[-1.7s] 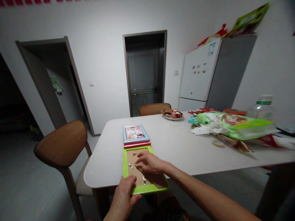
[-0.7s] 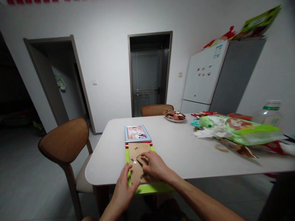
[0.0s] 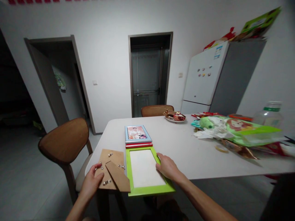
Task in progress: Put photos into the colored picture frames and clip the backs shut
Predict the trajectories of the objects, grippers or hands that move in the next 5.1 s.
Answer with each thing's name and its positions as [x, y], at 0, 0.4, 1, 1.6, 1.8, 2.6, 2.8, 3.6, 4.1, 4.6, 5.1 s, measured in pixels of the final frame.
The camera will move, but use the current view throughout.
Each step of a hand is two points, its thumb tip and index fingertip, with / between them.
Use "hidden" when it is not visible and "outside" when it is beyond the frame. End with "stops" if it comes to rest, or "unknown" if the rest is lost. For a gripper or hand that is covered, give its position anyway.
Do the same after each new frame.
green picture frame: [146, 169] [148, 167] [149, 169] [150, 171] [149, 171] [151, 172] [151, 172] [149, 170] [149, 171] [146, 170] [146, 170]
photo of woman in yellow dress: [146, 168] [147, 166] [128, 164] [127, 171] [127, 171] [130, 155] [147, 159] [149, 167] [148, 167] [145, 169] [148, 168]
left hand: [104, 172]/[102, 166] [130, 177]/[128, 164] [123, 171]/[122, 157] [117, 184]/[115, 176] [121, 189]/[120, 176] [119, 159]/[120, 152] [131, 167]/[128, 158] [141, 198]/[145, 181] [142, 198]/[148, 185] [121, 196]/[125, 175] [106, 186]/[107, 173]
right hand: [159, 164]/[157, 155] [158, 158]/[158, 147] [160, 160]/[159, 149] [162, 163]/[160, 157] [162, 163]/[160, 157] [143, 159]/[138, 158] [157, 153]/[151, 148] [155, 156]/[152, 151] [152, 159]/[152, 153] [143, 164]/[142, 156] [115, 187]/[112, 169]

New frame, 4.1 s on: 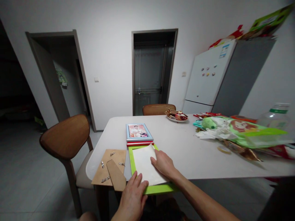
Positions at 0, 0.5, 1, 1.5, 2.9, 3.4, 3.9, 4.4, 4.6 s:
green picture frame: [150, 168] [148, 168] [148, 168] [148, 168] [146, 167] stops
brown backing board with stand: [110, 166] [110, 166] [112, 165] [145, 164] stops
left hand: [142, 195]/[148, 183] [122, 193]/[126, 172] [106, 182]/[107, 170] [144, 185]/[145, 176] [142, 196]/[141, 176] stops
right hand: [152, 157]/[153, 151] [144, 161]/[143, 154] [115, 183]/[113, 166] [164, 179]/[153, 167] [154, 165]/[155, 168] [148, 188]/[146, 187] unknown

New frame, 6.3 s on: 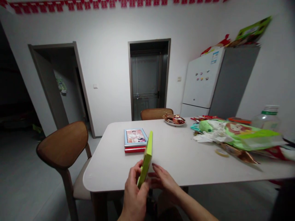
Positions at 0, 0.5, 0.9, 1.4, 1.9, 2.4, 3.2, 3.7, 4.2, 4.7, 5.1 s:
green picture frame: [147, 160] [174, 158] [175, 156] [173, 158] stops
light blue picture frame: [136, 137] [136, 137] [136, 137] [136, 137] [133, 150] [140, 171] [139, 175] stops
pink portrait photo with beige paper back: [136, 136] [136, 136] [136, 136] [136, 136] [133, 149] hidden hidden hidden hidden hidden hidden
left hand: [147, 179]/[147, 170] [166, 173]/[157, 156] [168, 174]/[165, 162] [146, 165]/[142, 159] [130, 155]/[130, 152] [140, 201]/[151, 183] [133, 206]/[137, 191] [131, 204]/[135, 192] [131, 203]/[135, 185] [130, 203]/[135, 191] [131, 203]/[135, 186]
right hand: [154, 164]/[151, 162] [182, 153]/[183, 147] [185, 151]/[183, 148] [139, 145]/[140, 142] [133, 166]/[131, 160] [151, 161]/[144, 157] [152, 171]/[148, 167] [142, 168]/[140, 167] [128, 171]/[128, 171] [134, 161]/[135, 160] [135, 163]/[133, 160]

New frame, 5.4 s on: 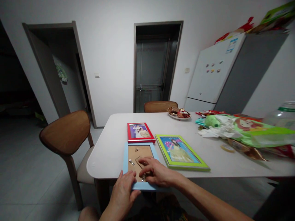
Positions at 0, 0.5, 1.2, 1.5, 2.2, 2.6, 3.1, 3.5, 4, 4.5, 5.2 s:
brown backing board with stand: [142, 164] [142, 163] [114, 160] [108, 162] [101, 168] stops
pink portrait photo with beige paper back: hidden hidden [144, 164] [144, 164] [143, 160] [141, 160] [136, 154] [114, 161] [126, 167] [129, 167] [134, 154]
left hand: [134, 191]/[139, 176] [135, 192]/[139, 182] [108, 165]/[105, 159] [102, 168]/[100, 163] [156, 181]/[148, 159] [160, 173]/[147, 151] [132, 170]/[132, 152] [108, 166]/[108, 160] [114, 178]/[113, 171] [127, 190]/[129, 173] [129, 158]/[127, 154]
right hand: [147, 180]/[140, 178] [145, 171]/[140, 159] [150, 156]/[149, 149] [156, 160]/[154, 153] [155, 149]/[155, 137] [152, 148]/[150, 137] [153, 147]/[151, 135] [161, 158]/[157, 148] [158, 161]/[154, 155] [143, 165]/[140, 152] [142, 153]/[139, 149]

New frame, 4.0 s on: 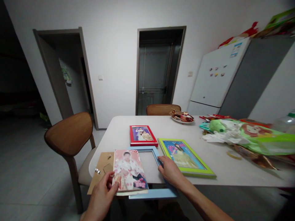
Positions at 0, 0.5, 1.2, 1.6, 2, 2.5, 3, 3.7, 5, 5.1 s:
brown backing board with stand: [104, 171] [104, 171] [104, 171] [104, 171] [104, 171] [104, 171] [104, 171] [104, 171] [116, 161] [128, 162]
pink portrait photo with beige paper back: [129, 171] [132, 171] [137, 157] [154, 164] [150, 168] [149, 168] [147, 169] [146, 170] [147, 167] [147, 167]
left hand: [117, 181]/[116, 174] [130, 194]/[132, 177] [132, 161]/[131, 157] [135, 170]/[131, 160] [145, 192]/[143, 174] [144, 195]/[143, 175] [146, 194]/[149, 183] [147, 194]/[149, 185] [113, 178]/[113, 165] [125, 181]/[125, 167]
right hand: [161, 165]/[157, 159] [146, 169]/[143, 156] [146, 156]/[143, 153] [158, 154]/[157, 149] [153, 160]/[150, 153] [151, 159]/[150, 155] [146, 159]/[153, 154] [146, 166]/[149, 158] [126, 178]/[120, 167] [140, 178]/[132, 168]

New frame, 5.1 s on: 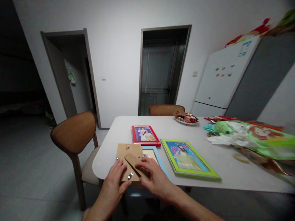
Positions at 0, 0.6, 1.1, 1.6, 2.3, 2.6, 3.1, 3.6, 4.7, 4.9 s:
brown backing board with stand: [130, 161] [145, 166] [145, 166] [145, 166] [145, 166] [145, 166] [145, 166] [145, 166] [148, 172] [147, 171]
left hand: [127, 179]/[127, 166] [142, 185]/[143, 177] [143, 197]/[141, 185] [143, 196]/[142, 178] [142, 194]/[142, 180] [144, 195]/[143, 183] [143, 195]/[142, 188] [145, 196]/[142, 188] [144, 205]/[146, 189] [147, 204]/[151, 186]
right hand: [143, 178]/[135, 168] [157, 181]/[148, 172] [154, 164]/[153, 164] [155, 164]/[154, 166] [149, 197]/[145, 188] [143, 174]/[136, 169] [136, 170]/[134, 172] [138, 162]/[134, 160] [140, 149]/[142, 148] [147, 148]/[147, 149]

